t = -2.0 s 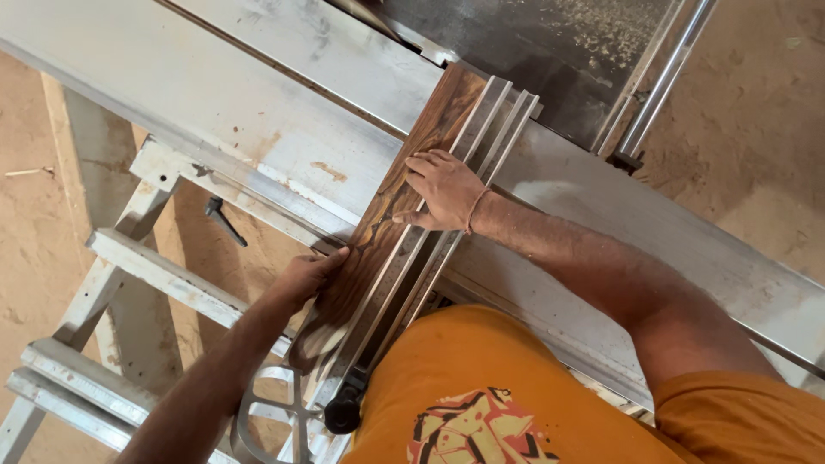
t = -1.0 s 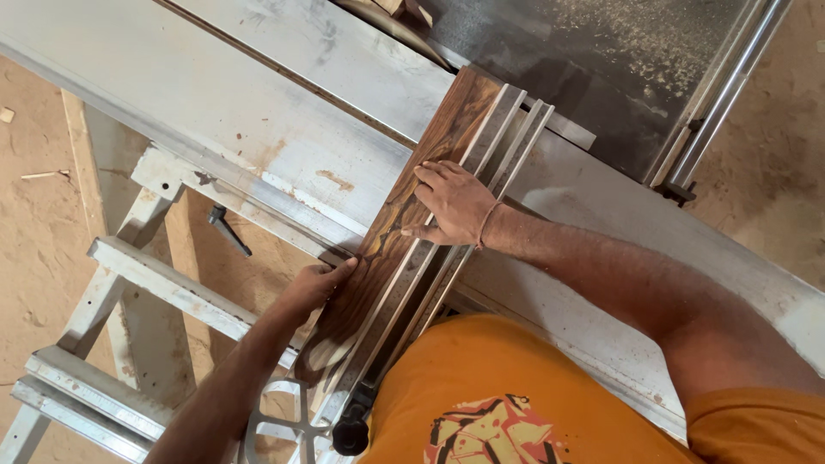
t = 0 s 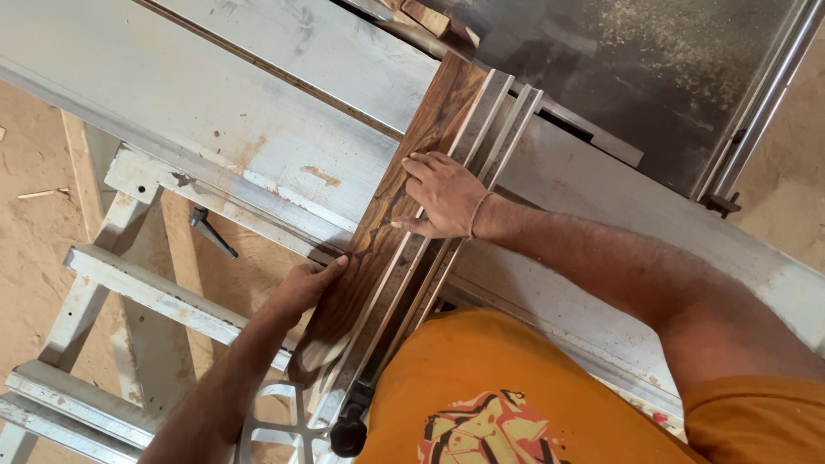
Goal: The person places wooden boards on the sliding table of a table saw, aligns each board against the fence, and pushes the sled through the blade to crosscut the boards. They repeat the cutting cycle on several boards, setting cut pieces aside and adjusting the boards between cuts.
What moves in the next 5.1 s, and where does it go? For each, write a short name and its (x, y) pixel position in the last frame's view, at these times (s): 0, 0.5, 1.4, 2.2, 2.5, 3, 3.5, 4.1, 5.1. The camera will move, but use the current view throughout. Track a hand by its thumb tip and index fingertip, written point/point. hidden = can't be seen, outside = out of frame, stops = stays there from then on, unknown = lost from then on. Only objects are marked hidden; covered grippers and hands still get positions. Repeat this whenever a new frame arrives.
dark wooden board with pale edge: (387, 217) (384, 215) (384, 193) (376, 87) (156, 103) (326, 180) (369, 185) (395, 198) (406, 218)
sliding saw table with aluminium fence: (425, 258) (422, 256) (426, 239) (416, 259) (416, 259) (416, 259) (416, 259) (424, 259) (431, 265)
left hand: (343, 261)/(339, 285) (342, 255)/(338, 279) (348, 229)/(344, 235) (320, 102)/(334, 160) (121, 157)/(169, 128) (127, 296)/(184, 270) (300, 284)/(287, 276) (328, 300)/(319, 293) (359, 286)/(349, 290)
right hand: (397, 226)/(421, 187) (396, 220)/(420, 183) (397, 195)/(424, 176) (426, 71)/(402, 13) (174, 198)/(138, 115) (372, 176)/(318, 138) (398, 193)/(363, 139) (410, 197)/(398, 150) (454, 205)/(432, 169)

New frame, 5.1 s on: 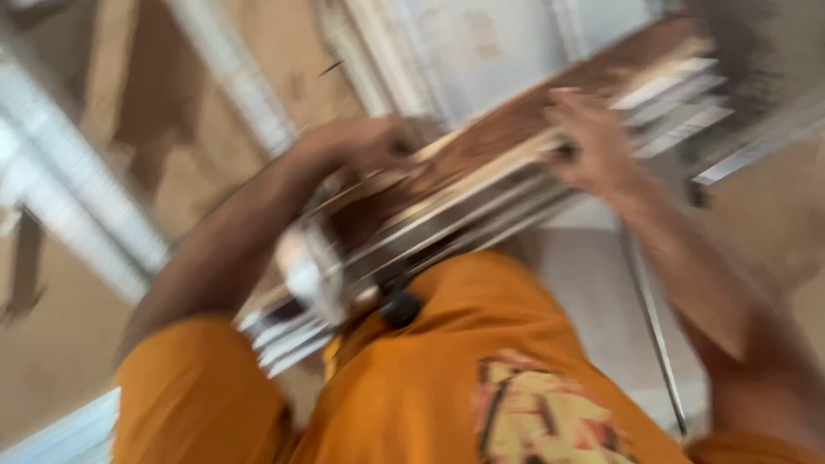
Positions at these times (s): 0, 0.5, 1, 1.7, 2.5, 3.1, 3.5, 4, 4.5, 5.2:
dark wooden board with pale edge: (503, 139) (489, 147) (490, 144) (465, 128) (460, 119) (467, 84) (602, 26) (607, 307) outside (456, 438)
sliding saw table with aluminium fence: (522, 193) (505, 204) (516, 201) (502, 194) (490, 192) (520, 162) stops
left hand: (427, 171)/(408, 169) (411, 177)/(399, 175) (408, 176)/(391, 172) (391, 169)/(371, 166) (394, 159)/(393, 149) (402, 150)/(393, 127) (432, 80)/(434, 48) (557, 386)/(578, 347) outside outside/(535, 442)
right hand: (541, 156)/(548, 112) (531, 155)/(551, 136) (528, 152)/(551, 145) (514, 143)/(541, 141) (517, 138)/(545, 136) (536, 236)/(532, 224) (540, 330)/(524, 316) (493, 398)/(521, 378) outside outside

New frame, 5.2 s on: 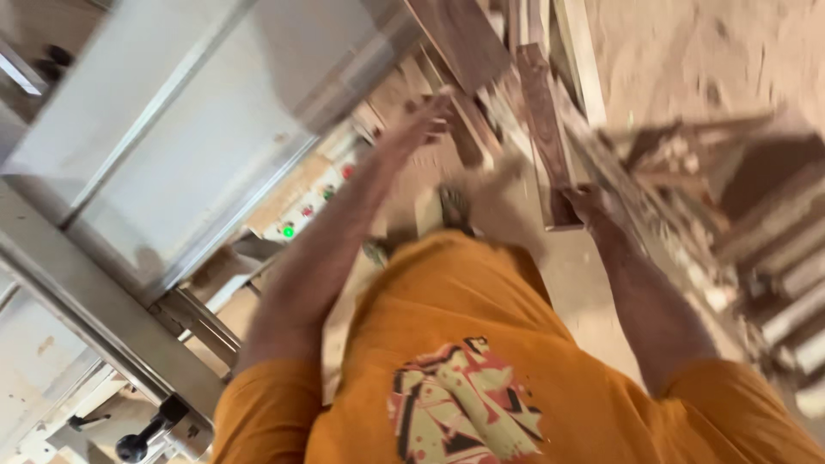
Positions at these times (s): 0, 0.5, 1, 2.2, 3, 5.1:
dark wooden board with pale edge: (548, 135) (504, 52) (504, 52) hidden hidden hidden
wide brown swirl-grained board: (458, 36) (394, 54) (284, 188) outside (18, 381) (106, 323)
sliding saw table with aluminium fence: (90, 303) (90, 303) (90, 303) (90, 303) (90, 303) (123, 288)
left hand: (447, 87)/(447, 95) (415, 122)/(419, 122) (287, 345)/(270, 342) outside outside/(137, 443) (118, 337)/(149, 336)
right hand: (551, 185)/(566, 192) (518, 145)/(529, 137) (363, 117)/(356, 129) outside (109, 317)/(70, 324) (91, 232)/(67, 229)

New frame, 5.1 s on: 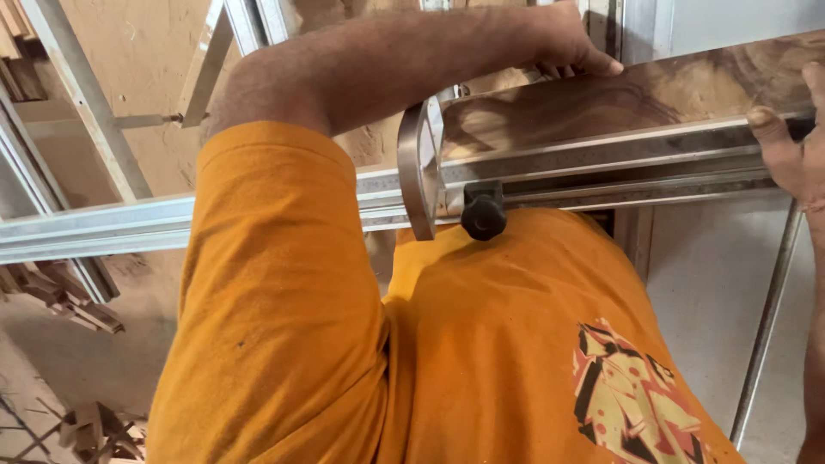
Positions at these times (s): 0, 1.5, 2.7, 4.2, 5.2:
wide brown swirl-grained board: (644, 101) (665, 86) (664, 94) (657, 99) (667, 92)
sliding saw table with aluminium fence: (657, 161) (674, 164) (669, 172) (665, 168) (673, 168)
left hand: (615, 71)/(578, 63) (572, 70)/(527, 89) (564, 75)/(518, 95) (613, 73)/(577, 67) (578, 68)/(535, 86)
right hand: (758, 120)/(802, 77) (721, 110)/(807, 62) (711, 116)/(770, 109) (769, 114)/(797, 112) (732, 106)/(777, 120)

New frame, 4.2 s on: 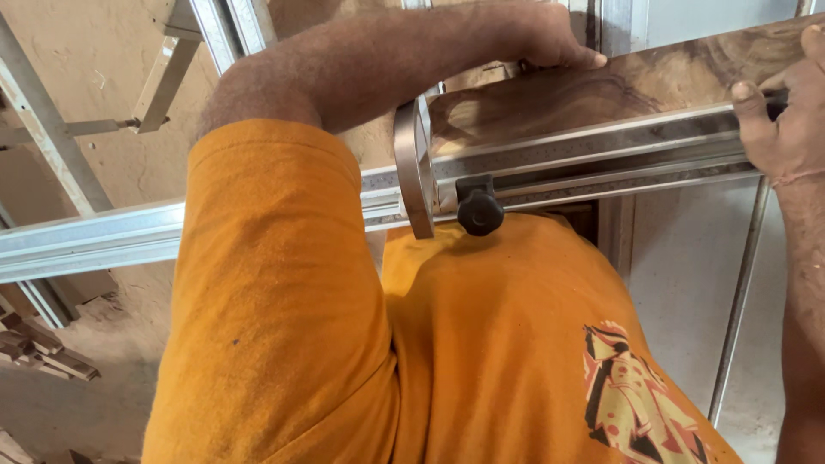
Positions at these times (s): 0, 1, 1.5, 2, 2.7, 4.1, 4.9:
wide brown swirl-grained board: (638, 88) (648, 80) (650, 77) (650, 80) (651, 80) (641, 78) outside
left hand: (598, 63)/(560, 58) (562, 59)/(518, 78) (565, 59)/(519, 72) (556, 62)/(508, 78) (555, 62)/(505, 82) (567, 53)/(518, 66) outside
right hand: (741, 101)/(765, 98) (713, 92)/(752, 105) (711, 93)/(752, 107) (708, 96)/(754, 96) (711, 93)/(755, 94) (725, 88)/(759, 108) outside

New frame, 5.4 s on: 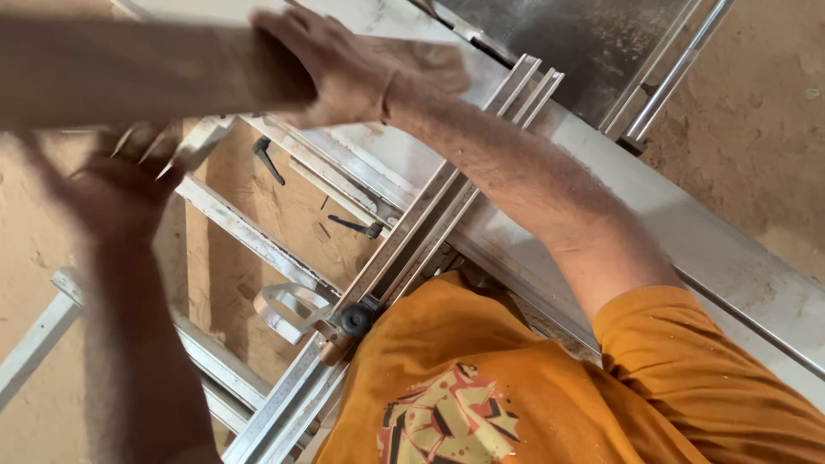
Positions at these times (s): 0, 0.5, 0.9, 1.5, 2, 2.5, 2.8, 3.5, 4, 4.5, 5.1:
wide brown swirl-grained board: (232, 71) (375, 151) (404, 175) (406, 183) (401, 193) (404, 192) (406, 181) (406, 183) (406, 183) stops
sliding saw table with aluminium fence: (438, 206) (438, 206) (438, 206) (443, 211) (444, 222) (447, 211) (446, 209) (446, 214) (444, 213) (442, 210) (440, 206)
left hand: (16, 128)/(134, 121) (294, 187)/(275, 193) (335, 249)/(328, 244) (334, 263)/(322, 262) (362, 222)/(365, 223) (363, 228)/(362, 227) (359, 230)/(359, 231) (355, 236)/(359, 233) (356, 232)/(361, 228) (358, 226)/(362, 224) (357, 225)/(358, 223)
right hand: (279, 118)/(253, 18) (409, 159)/(372, 116) (420, 181)/(411, 139) (413, 189)/(407, 152) (401, 195)/(396, 156) (440, 166)/(445, 125) (436, 164)/(444, 127) (434, 166)/(444, 133) (435, 161)/(444, 131) stops

